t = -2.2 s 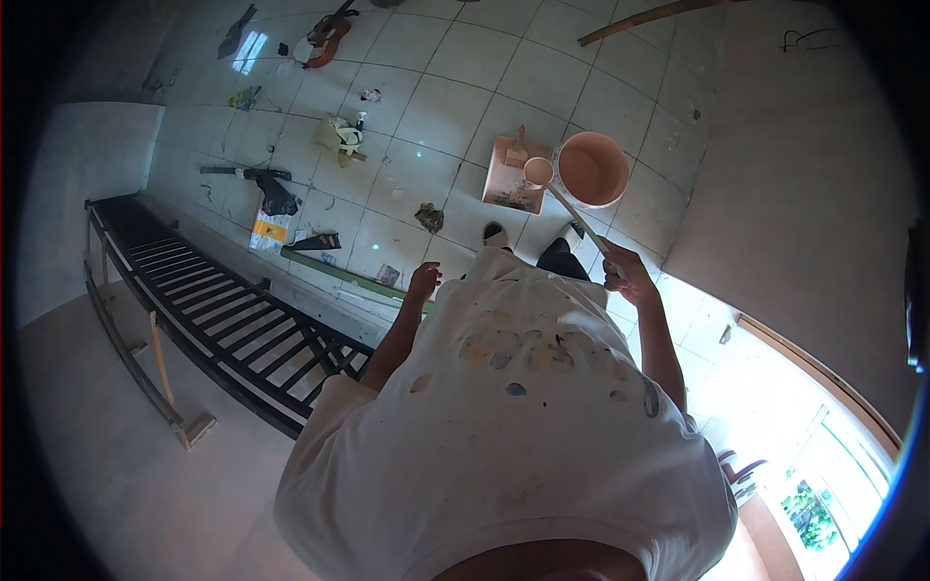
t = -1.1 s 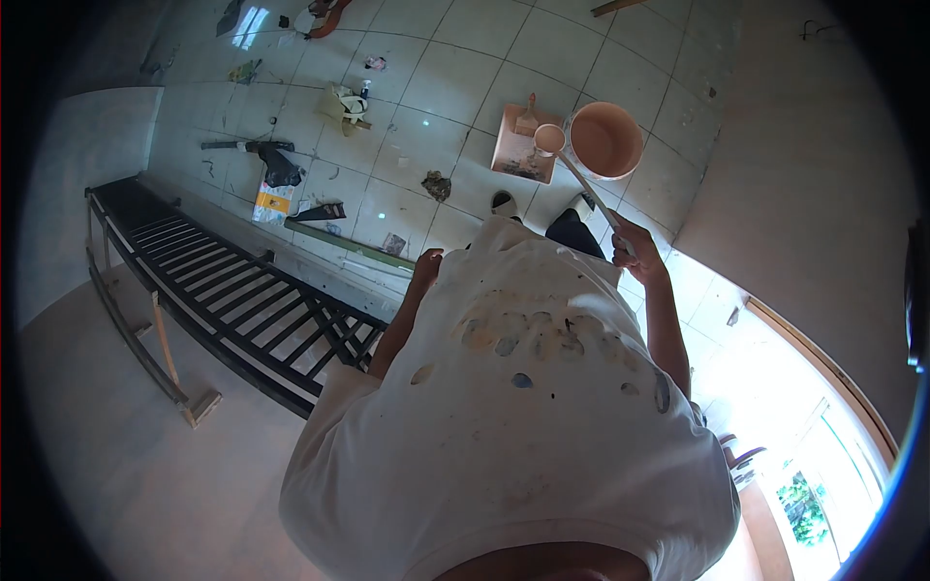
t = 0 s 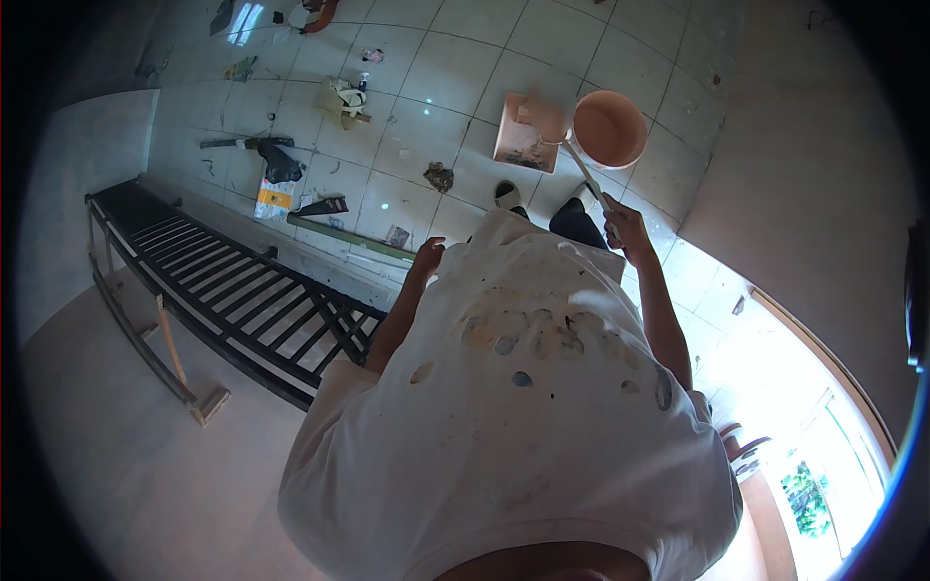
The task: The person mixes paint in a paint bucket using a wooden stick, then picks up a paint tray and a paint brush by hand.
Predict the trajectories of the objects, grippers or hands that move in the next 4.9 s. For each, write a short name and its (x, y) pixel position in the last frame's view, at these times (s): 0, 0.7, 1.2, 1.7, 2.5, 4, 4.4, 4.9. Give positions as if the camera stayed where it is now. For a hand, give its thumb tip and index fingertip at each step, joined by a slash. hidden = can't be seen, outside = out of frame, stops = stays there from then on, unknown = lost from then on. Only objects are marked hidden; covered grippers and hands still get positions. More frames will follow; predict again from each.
paint scoop with long wooden handle: (571, 151) (562, 153) (549, 145) (549, 142) (549, 149) (545, 153) stops
left hand: (442, 247)/(443, 237) (442, 251)/(443, 240) (423, 273)/(424, 264) (417, 288)/(416, 278) (419, 289)/(423, 277) (425, 296)/(426, 285) stops
right hand: (607, 214)/(603, 195) (576, 193)/(575, 176) (556, 184)/(558, 170) (553, 185)/(557, 168) (554, 191)/(559, 174) (551, 193)/(556, 178) stops

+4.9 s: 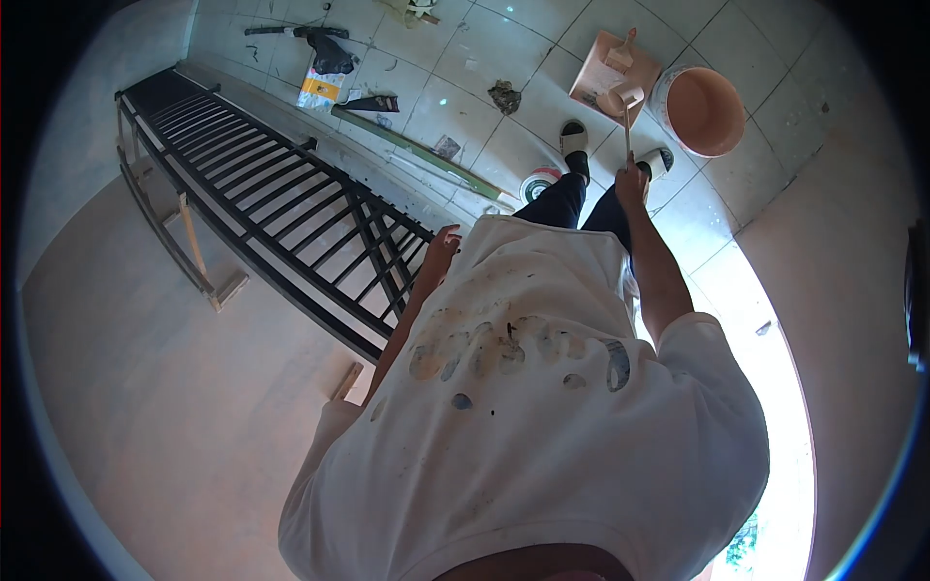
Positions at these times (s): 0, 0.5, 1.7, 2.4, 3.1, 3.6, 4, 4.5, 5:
paint scoop with long wooden handle: (626, 118) (627, 119) (631, 131) (632, 122) (646, 121) (654, 97) (663, 95) (665, 117) (666, 121)
left hand: (457, 241)/(459, 226) (460, 247)/(462, 232) (560, 380)/(555, 374) (567, 381)/(566, 379) (562, 389)/(564, 388) (589, 358)/(570, 340) (582, 322)/(565, 308) (579, 309)/(572, 301) (577, 307)/(571, 299)
right hand: (622, 170)/(629, 150) (625, 175)/(630, 154) (635, 184)/(640, 165) (632, 177)/(636, 163) (637, 186)/(644, 176) (645, 181)/(651, 169) (654, 177)/(660, 165) (640, 191)/(647, 183) (632, 191)/(642, 184)

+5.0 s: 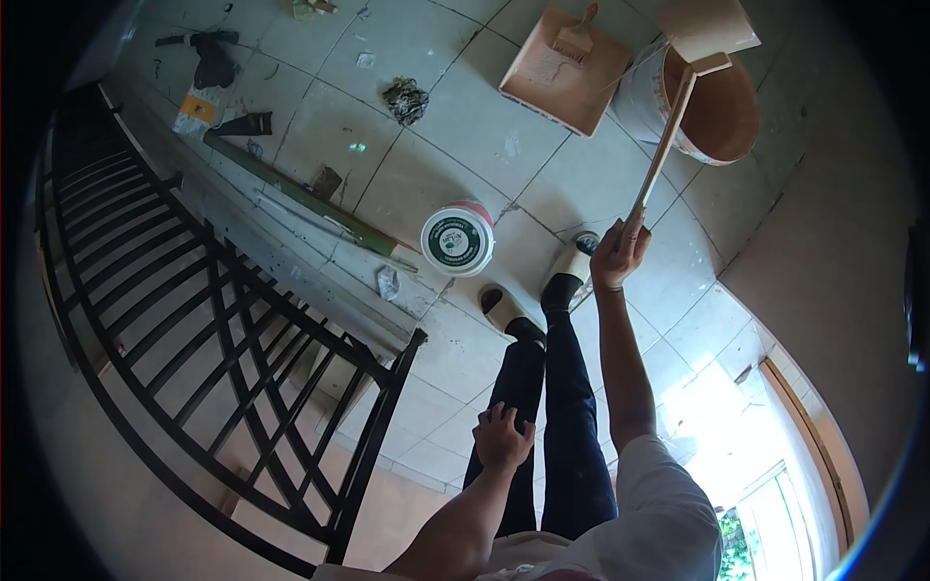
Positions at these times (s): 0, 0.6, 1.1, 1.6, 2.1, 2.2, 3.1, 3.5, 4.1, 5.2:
paint scoop with long wooden handle: (683, 92) (654, 77) (643, 75) (633, 75) (639, 72) (635, 78) (618, 85) (629, 79) (610, 91) (624, 85)
right hand: (619, 223)/(643, 207) (603, 207)/(626, 190) (600, 208)/(622, 190) (591, 209)/(612, 190) (589, 205)/(612, 187) (585, 209)/(608, 189) (587, 209)/(606, 185) (593, 203)/(612, 180) (582, 216)/(598, 192) (587, 206)/(607, 183)

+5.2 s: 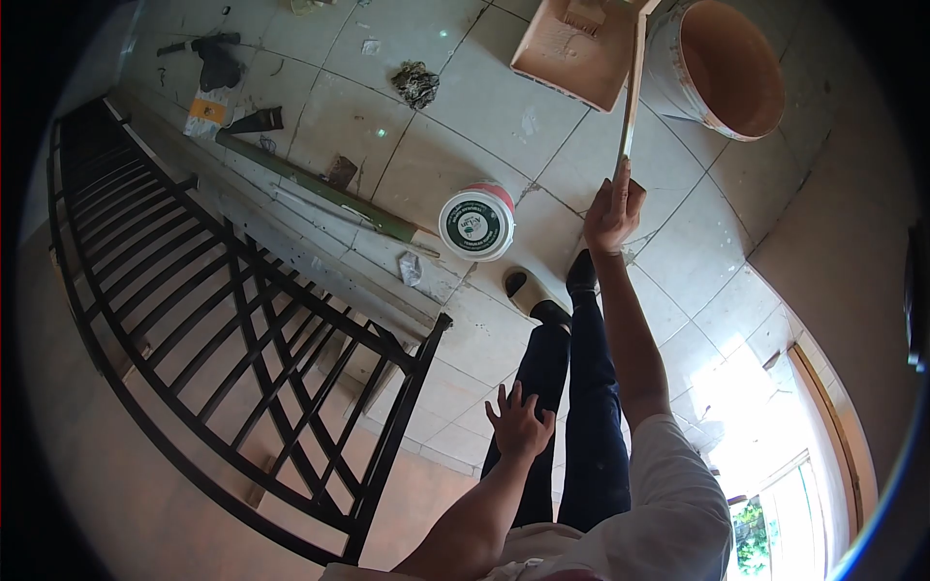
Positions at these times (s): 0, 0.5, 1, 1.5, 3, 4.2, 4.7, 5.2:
paint scoop with long wooden handle: (638, 55) (614, 71) (622, 64) (607, 79) (605, 85) (621, 76) (623, 79) (593, 91)
right hand: (607, 185)/(627, 161) (606, 207)/(617, 183) (608, 191)/(627, 163) (608, 203)/(622, 176) (600, 193)/(602, 190) (602, 166)/(601, 176) (603, 172)/(597, 186) (594, 175)/(593, 190)

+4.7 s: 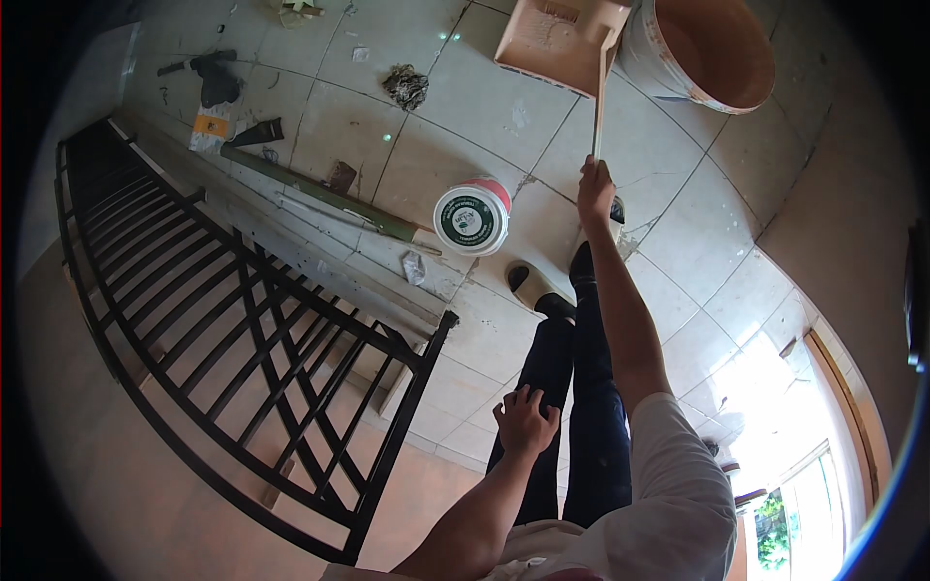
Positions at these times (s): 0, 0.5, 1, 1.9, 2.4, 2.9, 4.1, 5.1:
paint scoop with long wooden handle: (603, 61) (575, 77) (617, 54) (602, 45) (565, 76) (551, 64) stops
right hand: (591, 157)/(587, 172) (583, 162)/(585, 177) (590, 150)/(586, 166) (591, 144)/(591, 161) (576, 177)/(583, 184) (570, 129)/(574, 116) (571, 128)/(576, 107) (578, 130)/(582, 108)

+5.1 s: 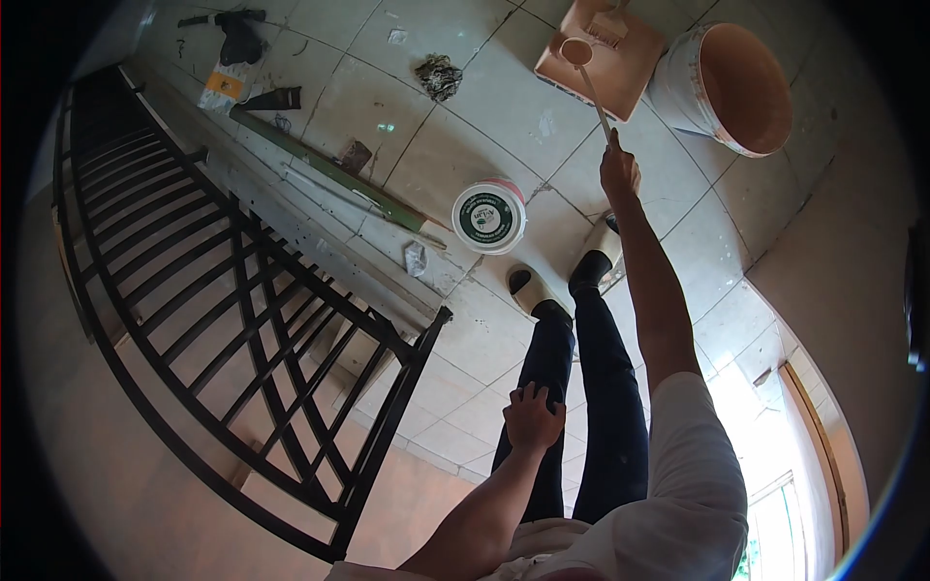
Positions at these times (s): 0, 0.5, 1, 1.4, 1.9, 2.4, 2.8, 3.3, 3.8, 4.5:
paint scoop with long wooden handle: (589, 84) (590, 77) (591, 74) (594, 74) (622, 58) (729, 130) (721, 118) stops
left hand: (554, 404)/(543, 389) (553, 405)/(542, 390) (555, 403)/(544, 388) (557, 399)/(544, 384) (558, 396)/(546, 380) (560, 394)/(546, 379) (560, 393)/(547, 379) (561, 393)/(547, 379) (563, 396)/(547, 381) (540, 279)/(538, 271)
right hand: (607, 149)/(613, 128) (608, 137)/(614, 118) (608, 134)/(614, 114) (609, 137)/(615, 118) (622, 155)/(632, 134) (676, 223)/(693, 208) (712, 212)/(717, 196) (730, 159)/(732, 153) (609, 406)/(624, 370) (622, 365)/(633, 349)

